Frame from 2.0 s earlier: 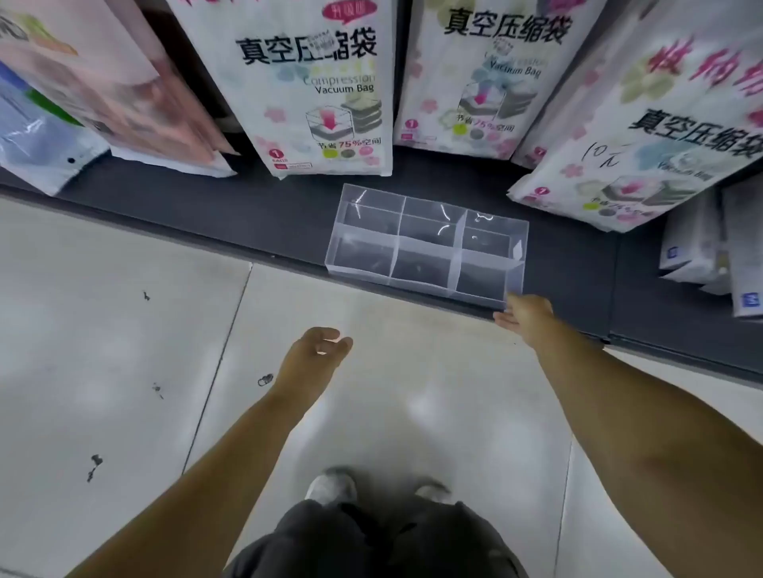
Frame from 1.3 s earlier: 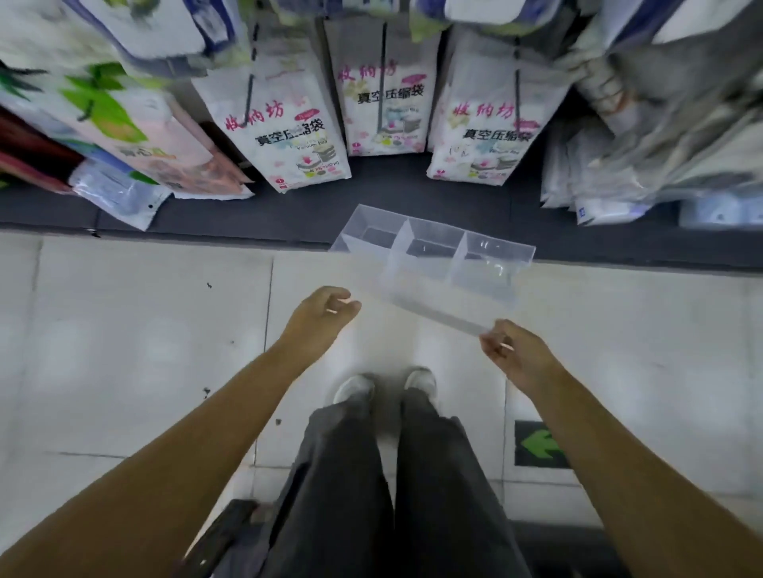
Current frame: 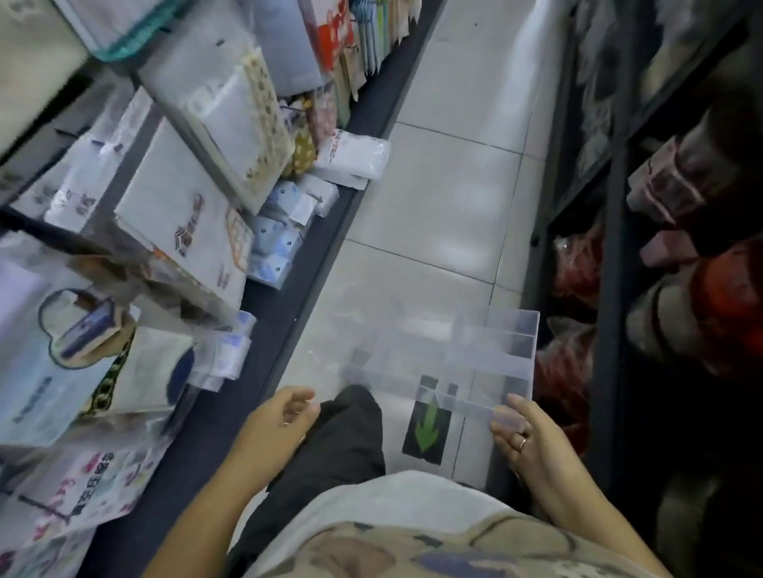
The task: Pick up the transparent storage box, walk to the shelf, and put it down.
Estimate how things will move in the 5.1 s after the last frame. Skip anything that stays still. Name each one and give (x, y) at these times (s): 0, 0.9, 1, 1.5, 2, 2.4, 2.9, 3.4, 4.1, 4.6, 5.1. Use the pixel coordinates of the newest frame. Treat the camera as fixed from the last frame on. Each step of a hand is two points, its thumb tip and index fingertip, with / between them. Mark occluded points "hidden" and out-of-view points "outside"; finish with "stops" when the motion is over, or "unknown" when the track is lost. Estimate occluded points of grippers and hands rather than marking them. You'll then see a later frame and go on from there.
transparent compartment storage box: (439, 360) (508, 30) (520, 5) outside outside outside outside outside outside outside outside
left hand: (317, 405)/(318, 395) (430, 40)/(430, 42) (438, 27)/(438, 29) outside outside outside outside outside outside outside outside
right hand: (507, 397)/(501, 397) (550, 91)/(545, 96) (557, 61)/(552, 69) outside outside outside outside outside outside outside outside

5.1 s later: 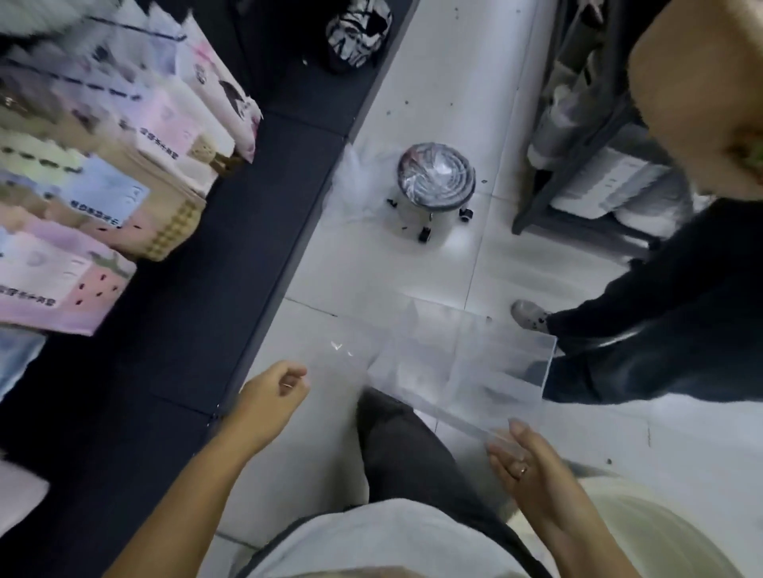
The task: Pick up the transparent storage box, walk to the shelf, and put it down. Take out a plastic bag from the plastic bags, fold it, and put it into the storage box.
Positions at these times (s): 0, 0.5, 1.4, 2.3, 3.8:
transparent compartment storage box: (435, 369) (396, 88) outside (267, 129) (268, 130)
left hand: (306, 379)/(309, 370) (307, 111)/(309, 109) (278, 51)/(275, 58) (325, 166)/(305, 166) (322, 138)/(328, 139)
right hand: (507, 428)/(501, 421) (458, 124)/(457, 134) outside (294, 107)/(293, 112) (338, 117)/(340, 127)

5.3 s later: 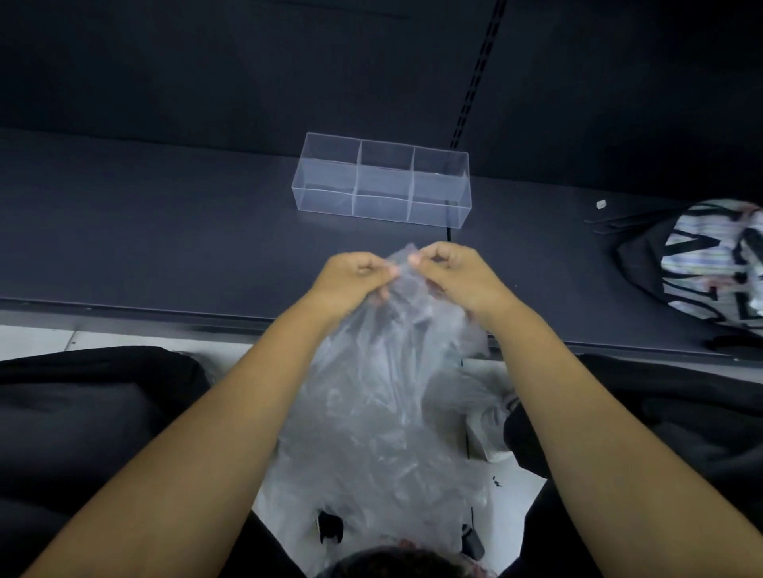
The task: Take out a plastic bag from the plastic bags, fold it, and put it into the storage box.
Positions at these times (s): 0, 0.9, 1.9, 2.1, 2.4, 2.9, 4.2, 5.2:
thin translucent plastic bag: (399, 316) (355, 305) (345, 296) (348, 287) (349, 290) (351, 299) (374, 291) (368, 283)
left hand: (399, 269)/(396, 275) (305, 264)/(307, 276) (288, 242)/(290, 247) (290, 233)/(292, 241) (276, 267)/(276, 278) (302, 332)/(305, 343) (318, 322)/(320, 334) (323, 296)/(312, 266)
right hand: (408, 257)/(409, 268) (427, 264)/(428, 284) (446, 253)/(448, 261) (461, 240)/(456, 249) (455, 277)/(449, 294) (410, 355)/(414, 358) (491, 315)/(488, 325) (335, 308)/(349, 281)

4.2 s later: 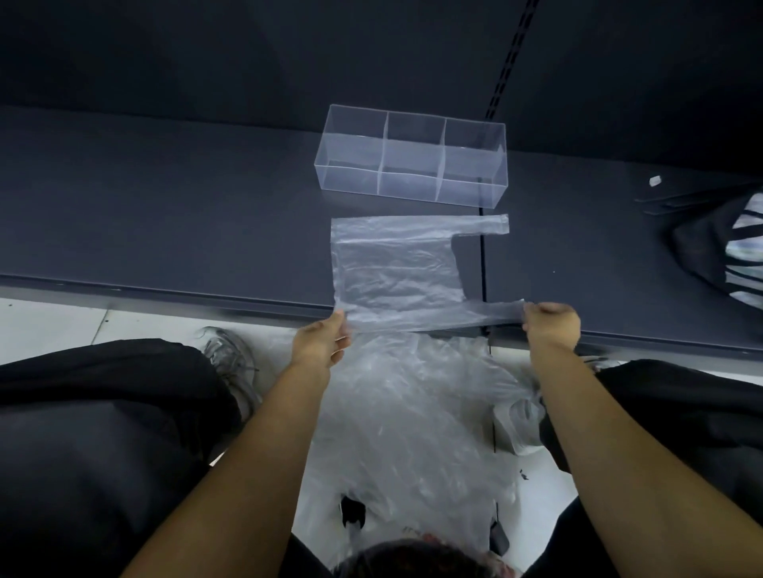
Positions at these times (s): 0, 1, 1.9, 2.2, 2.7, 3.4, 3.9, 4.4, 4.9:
thin translucent plastic bag: (401, 275) (394, 266) (399, 271) (400, 267) (381, 268) (391, 245) (381, 247) stops
left hand: (342, 307)/(344, 320) (347, 280)/(336, 248) (358, 242)/(346, 213) (362, 247)/(350, 218) (313, 323)/(337, 311) (313, 229)/(316, 244) (309, 212)/(308, 233) (311, 214)/(300, 218) (341, 248)/(333, 217)
right hand: (526, 303)/(522, 314) (360, 293)/(374, 264) (425, 234)/(446, 211) (454, 244)/(476, 218) (446, 343)/(445, 320) (494, 256)/(492, 253) (492, 225)/(485, 223) (486, 220)/(485, 223) (338, 236)/(341, 212)

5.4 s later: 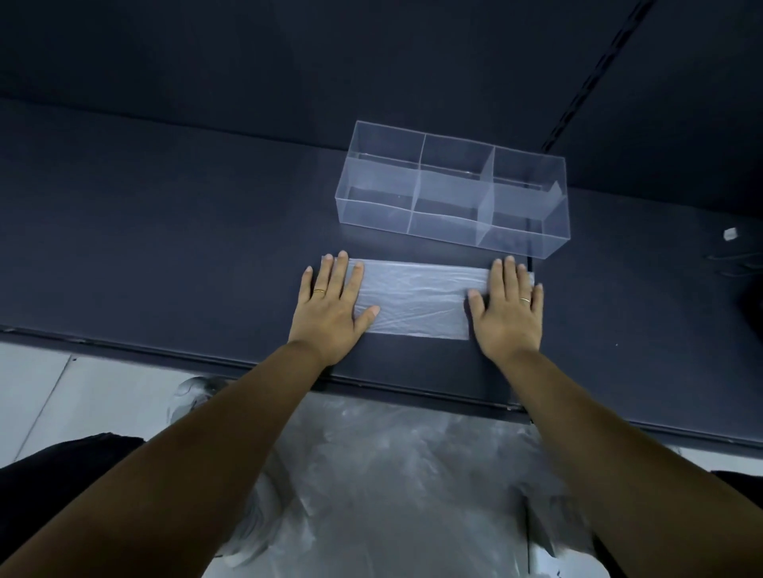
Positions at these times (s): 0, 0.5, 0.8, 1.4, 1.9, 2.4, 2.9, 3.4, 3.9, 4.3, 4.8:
thin translucent plastic bag: (412, 298) (404, 297) (415, 298) (441, 322) (440, 319) (440, 322) (452, 325) (448, 324) (449, 327) (459, 340) (450, 330)
left hand: (373, 305)/(355, 259) (405, 351)/(393, 301) (394, 330)/(394, 305) (390, 337)/(394, 333) (344, 303)/(344, 307) (395, 334)/(377, 294) (392, 349)/(377, 301) (408, 358)/(379, 301) (408, 361)/(380, 301) (439, 367)/(421, 298) (498, 401)/(473, 335)
right hand: (475, 291)/(501, 262) (460, 339)/(457, 336) (473, 328)/(466, 337) (478, 343)/(471, 341) (494, 315)/(490, 319) (491, 321)/(490, 321) (384, 344)/(388, 306) (503, 326)/(515, 289) (526, 332)/(534, 332) (536, 375)/(548, 376) (530, 359)/(545, 332)

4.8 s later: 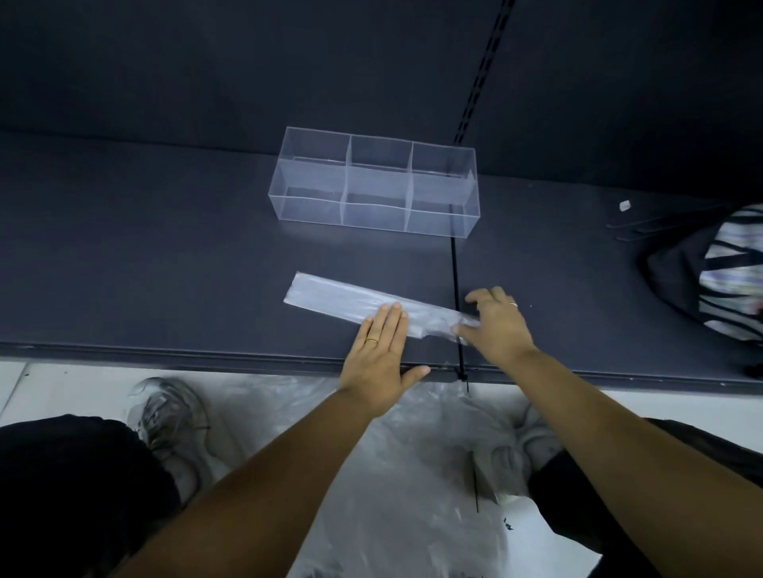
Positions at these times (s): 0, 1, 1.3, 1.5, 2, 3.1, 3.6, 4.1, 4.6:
thin translucent plastic bag: (384, 306) (377, 284) (385, 288) (387, 296) (392, 301) (412, 313) (421, 308) (415, 314) (416, 307)
left hand: (427, 363)/(402, 308) (390, 308)/(391, 332) (384, 296)/(385, 316) (396, 299)/(379, 290) (381, 291)/(378, 259) (414, 339)/(410, 299) (399, 341)/(413, 327) (390, 349)/(405, 311) (407, 327)/(403, 322)
right hand: (456, 325)/(469, 301) (447, 280)/(436, 283) (397, 322)/(401, 316) (401, 328)/(409, 321) (406, 330)/(413, 326) (419, 345)/(430, 342) (455, 339)/(456, 314) (430, 359)/(413, 337) (425, 326)/(414, 329)

